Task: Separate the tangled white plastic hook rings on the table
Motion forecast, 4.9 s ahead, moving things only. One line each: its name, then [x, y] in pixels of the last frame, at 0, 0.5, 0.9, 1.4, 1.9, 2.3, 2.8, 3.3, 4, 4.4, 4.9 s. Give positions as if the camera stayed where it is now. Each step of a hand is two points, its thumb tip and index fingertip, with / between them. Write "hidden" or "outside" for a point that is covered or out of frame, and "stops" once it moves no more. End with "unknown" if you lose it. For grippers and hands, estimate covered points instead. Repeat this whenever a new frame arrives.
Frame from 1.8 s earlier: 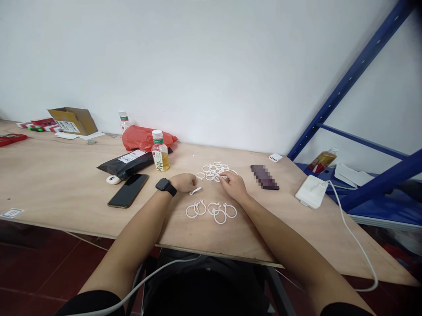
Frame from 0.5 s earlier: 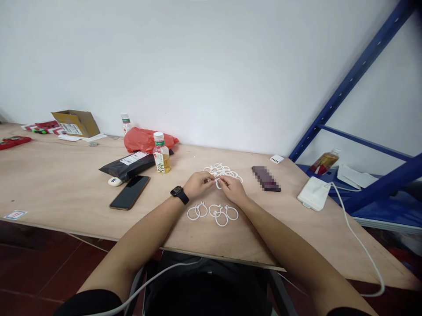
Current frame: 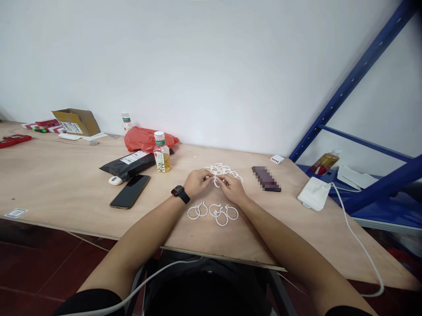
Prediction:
white plastic hook ring: [202, 210] [202, 210] [201, 208] [207, 187] [214, 182] [215, 183] [221, 181] hidden hidden hidden hidden
white plastic hook ring: [193, 212] [193, 212] [193, 212] [209, 198] [209, 200] [209, 200] [208, 199] [211, 185] [215, 181] [215, 184] [215, 185]
left hand: [215, 177]/[215, 178] [215, 183]/[214, 183] [202, 208]/[202, 199] [206, 184]/[210, 183] [214, 181]/[216, 181] [214, 182]/[215, 183] [206, 196]/[202, 195] [215, 182]/[213, 182] [216, 181]/[216, 179] [215, 182]/[216, 182] [214, 182]/[214, 183]

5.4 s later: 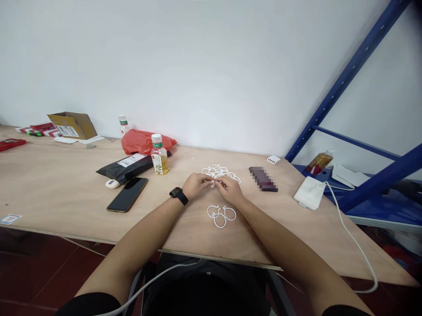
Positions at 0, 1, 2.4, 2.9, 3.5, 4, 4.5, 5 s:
white plastic hook ring: [220, 220] [220, 220] [214, 191] [210, 184] [205, 179] hidden hidden hidden
white plastic hook ring: [212, 212] [212, 212] [212, 212] [212, 212] [217, 207] [215, 184] [215, 181] [204, 175]
left hand: [213, 183]/[214, 182] [212, 181]/[212, 182] [212, 194]/[211, 192] [212, 188]/[215, 181] [208, 179]/[208, 174] [216, 187]/[218, 184] [213, 182]/[213, 184] [207, 176]/[208, 175]
right hand: [216, 182]/[212, 182] [216, 181]/[214, 182] [219, 191]/[216, 192] [217, 184]/[214, 185] [217, 208]/[215, 204] [216, 183]/[213, 182] [216, 182]/[215, 182] [223, 208]/[233, 205]

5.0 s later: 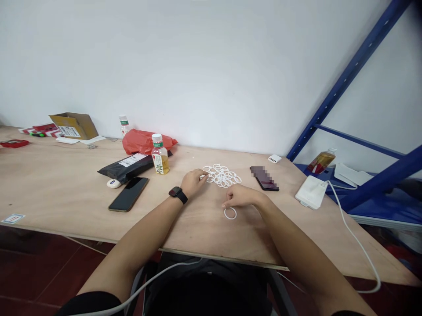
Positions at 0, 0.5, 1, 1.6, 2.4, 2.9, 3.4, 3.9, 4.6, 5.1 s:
white plastic hook ring: [230, 212] [219, 188] [216, 185] [215, 183] [217, 179] hidden hidden hidden hidden hidden
pile of tangled white rings: [222, 176] [222, 176] [222, 176] [222, 176] [222, 176] [222, 176] [213, 176] stops
left hand: [208, 176]/[209, 175] [217, 185]/[218, 186] [215, 182]/[215, 184] [215, 180]/[214, 181] [206, 175]/[206, 176] [199, 172]/[200, 173] [208, 181]/[203, 169] [212, 191]/[206, 172] [215, 185]/[211, 172] [210, 182]/[207, 174]
right hand: [224, 208]/[234, 204] [218, 182]/[216, 184] [217, 182]/[214, 182] [216, 181]/[212, 179] [220, 179]/[216, 175] [226, 175]/[227, 168] [220, 182]/[222, 172] [216, 187]/[218, 173] [215, 181]/[214, 170] [217, 180]/[217, 173]

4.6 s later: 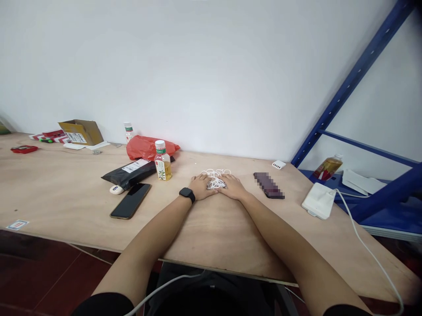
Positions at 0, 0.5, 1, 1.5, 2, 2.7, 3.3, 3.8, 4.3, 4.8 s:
white plastic hook ring: hidden hidden hidden hidden [222, 187] [218, 184] [198, 204] [189, 215] stops
left hand: [218, 192]/[213, 178] [212, 189]/[209, 181] [210, 186]/[204, 174] [215, 188]/[211, 175] [219, 182]/[222, 182] [213, 184]/[219, 182] [205, 194]/[205, 199] [210, 190]/[214, 187] stops
right hand: [217, 188]/[217, 177] [219, 187]/[219, 180] [224, 181]/[222, 171] [233, 180]/[229, 171] [224, 185]/[217, 179] [219, 186]/[211, 182] [228, 187]/[221, 184] [219, 190]/[217, 189] [214, 189]/[213, 191] [212, 190]/[211, 192]

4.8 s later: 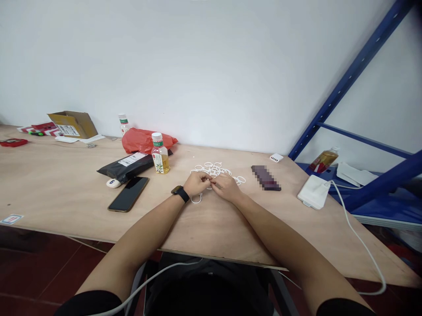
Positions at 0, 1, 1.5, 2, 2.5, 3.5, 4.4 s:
white plastic hook ring: [210, 183] [200, 201] stops
white plastic hook ring: hidden hidden hidden [211, 179] [211, 182] [203, 191] [204, 196]
left hand: [207, 181]/[213, 181] [212, 189]/[209, 190] [212, 183]/[213, 182] [210, 179]/[216, 175] [208, 180]/[213, 179] [205, 182]/[208, 186] [212, 178]/[215, 175]
right hand: [211, 183]/[210, 185] [238, 176]/[233, 176] [231, 175]/[230, 177] [214, 179]/[211, 179] [213, 181]/[209, 180] [238, 179]/[233, 178] [217, 178]/[219, 180]

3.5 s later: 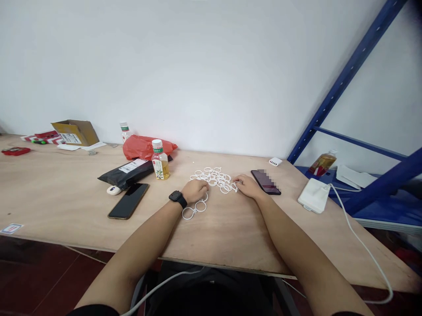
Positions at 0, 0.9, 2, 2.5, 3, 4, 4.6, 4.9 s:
white plastic hook ring: hidden [213, 187] [208, 187] [204, 201] [209, 209] stops
left hand: [205, 187]/[208, 191] [212, 184]/[215, 180] [206, 182]/[212, 183] [208, 194]/[208, 198] [208, 194]/[215, 192] [211, 187]/[214, 185] [210, 181]/[214, 179] [210, 182]/[214, 179]
right hand: [238, 184]/[233, 183] [217, 184]/[218, 185] [210, 191]/[213, 192] [233, 184]/[231, 184] [237, 186]/[230, 184] [213, 184]/[216, 182] [211, 191]/[213, 188] [213, 184]/[212, 185]

